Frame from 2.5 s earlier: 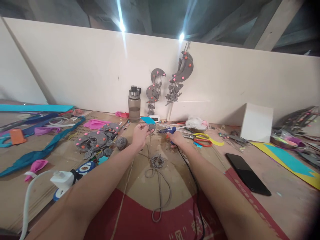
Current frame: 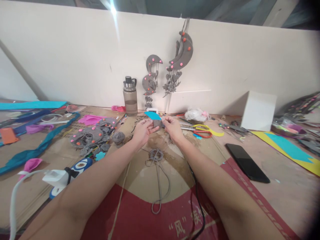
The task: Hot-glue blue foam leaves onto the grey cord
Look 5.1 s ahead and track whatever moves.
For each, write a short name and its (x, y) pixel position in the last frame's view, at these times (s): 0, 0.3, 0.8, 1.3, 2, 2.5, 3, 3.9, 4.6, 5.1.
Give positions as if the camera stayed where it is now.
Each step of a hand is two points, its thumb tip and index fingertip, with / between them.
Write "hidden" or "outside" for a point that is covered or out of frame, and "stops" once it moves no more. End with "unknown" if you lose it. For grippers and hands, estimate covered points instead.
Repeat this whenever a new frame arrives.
blue foam crescent partly wrapped in grey cord: (155, 119) (155, 120) (154, 121) (153, 124) (157, 126) (161, 131) stops
left hand: (154, 121)/(152, 121) (152, 122)/(152, 121) (151, 123)/(150, 123) (150, 126)/(149, 126) (155, 128)/(154, 127) (158, 131)/(156, 131) (158, 131)/(158, 131) stops
right hand: (162, 119)/(162, 122) (161, 119)/(162, 123) (159, 122)/(160, 125) (160, 127)/(158, 129) (165, 132)/(163, 133) (167, 133)/(166, 135) stops

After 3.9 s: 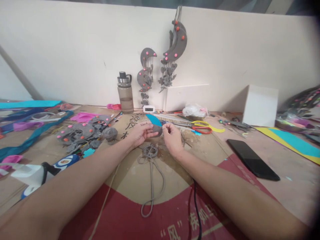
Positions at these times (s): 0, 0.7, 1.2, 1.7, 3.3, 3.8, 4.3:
left hand: (154, 127)/(152, 126) (153, 127)/(154, 126) (153, 127)/(154, 126) (153, 127)/(154, 127) (158, 128)/(158, 129) (160, 131)/(158, 133) (160, 130)/(157, 135)

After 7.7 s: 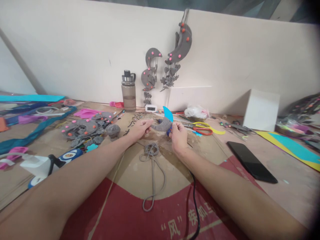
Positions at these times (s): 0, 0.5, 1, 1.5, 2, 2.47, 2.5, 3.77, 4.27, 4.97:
blue hot glue gun: (169, 133) (169, 133) (169, 133) (169, 133) (169, 133) (169, 133) (169, 133) (169, 133) (168, 124) (171, 114)
blue foam crescent partly wrapped in grey cord: (167, 120) (167, 120) (164, 120) (163, 120) (165, 119) (166, 120) (166, 120) (142, 111) (143, 111) (145, 112)
loose grey cord: hidden hidden (152, 152) (151, 152) (151, 152) (151, 152) (151, 152) (154, 142) (153, 154) (153, 154)
left hand: (154, 119)/(150, 130) (155, 120)/(151, 129) (165, 130)/(161, 124) (165, 128)/(160, 124) (165, 127)/(162, 125) (163, 124)/(161, 126) (163, 123)/(161, 126) (139, 112)/(137, 115) (140, 113)/(139, 115) (143, 113)/(140, 116)

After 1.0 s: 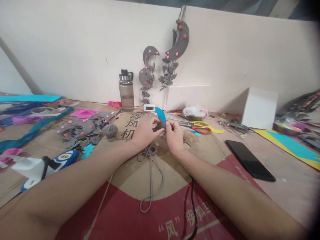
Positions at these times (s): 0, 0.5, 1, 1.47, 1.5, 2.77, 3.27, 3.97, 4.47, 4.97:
blue hot glue gun: (166, 129) (166, 129) (166, 129) (166, 129) (166, 129) (166, 129) (166, 123) (169, 113) (169, 110) (162, 116)
blue foam crescent partly wrapped in grey cord: (162, 119) (161, 119) (163, 119) (163, 120) (163, 120) (140, 110) (141, 110) (143, 111) stops
loose grey cord: (150, 152) (149, 152) (149, 152) (149, 152) (149, 152) (150, 142) (151, 153) stops
left hand: (163, 130)/(159, 124) (163, 128)/(158, 124) (163, 126)/(160, 124) (161, 123)/(159, 125) (161, 123)/(159, 125) (137, 111)/(135, 114) (138, 112)/(136, 115) (140, 113)/(138, 116) stops
right hand: (168, 123)/(166, 125) (165, 124)/(163, 124) (164, 125)/(161, 123) (164, 125)/(161, 124) (164, 125)/(161, 124) (173, 99)/(164, 106) (165, 124)/(168, 128) (169, 123)/(172, 119) (164, 118)/(167, 115) (160, 126)/(160, 120)

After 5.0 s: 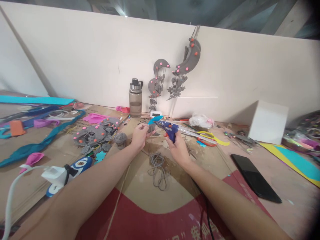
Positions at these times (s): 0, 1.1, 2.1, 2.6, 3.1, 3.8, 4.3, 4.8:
blue hot glue gun: (170, 129) (168, 132) (170, 130) (172, 130) (176, 129) (177, 138) stops
right hand: (168, 138)/(168, 131) (166, 140)/(166, 133) (168, 138)/(169, 132) (169, 137)/(171, 129) (171, 136)/(173, 134) (155, 132)/(160, 129) (159, 130)/(158, 130) (159, 130)/(158, 131)

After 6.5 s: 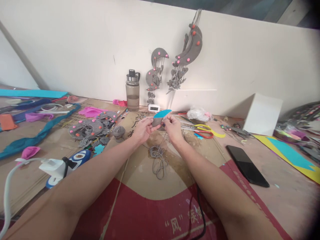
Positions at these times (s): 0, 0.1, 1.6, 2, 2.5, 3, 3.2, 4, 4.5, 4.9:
blue foam crescent partly wrapped in grey cord: (159, 117) (159, 118) (158, 118) (159, 116) (158, 114) (159, 114) (161, 114) (150, 113) (142, 110) hidden
loose grey cord: (157, 155) (157, 156) (156, 156) (157, 156) (157, 156) (157, 155) (157, 155) (158, 155) (177, 164) (169, 159)
left hand: (154, 120)/(154, 119) (154, 119)/(153, 119) (154, 119)/(153, 119) (158, 123)/(153, 120) (158, 120)/(159, 119) (160, 119)/(162, 119) (161, 118)/(161, 121) (150, 112)/(149, 116) (142, 110)/(141, 111) unknown
right hand: (164, 118)/(164, 122) (164, 118)/(164, 122) (163, 119)/(163, 123) (163, 120)/(162, 122) (160, 120)/(158, 121) (164, 118)/(162, 119) (165, 118)/(163, 119) (160, 121)/(160, 126) (203, 99)/(187, 107) unknown

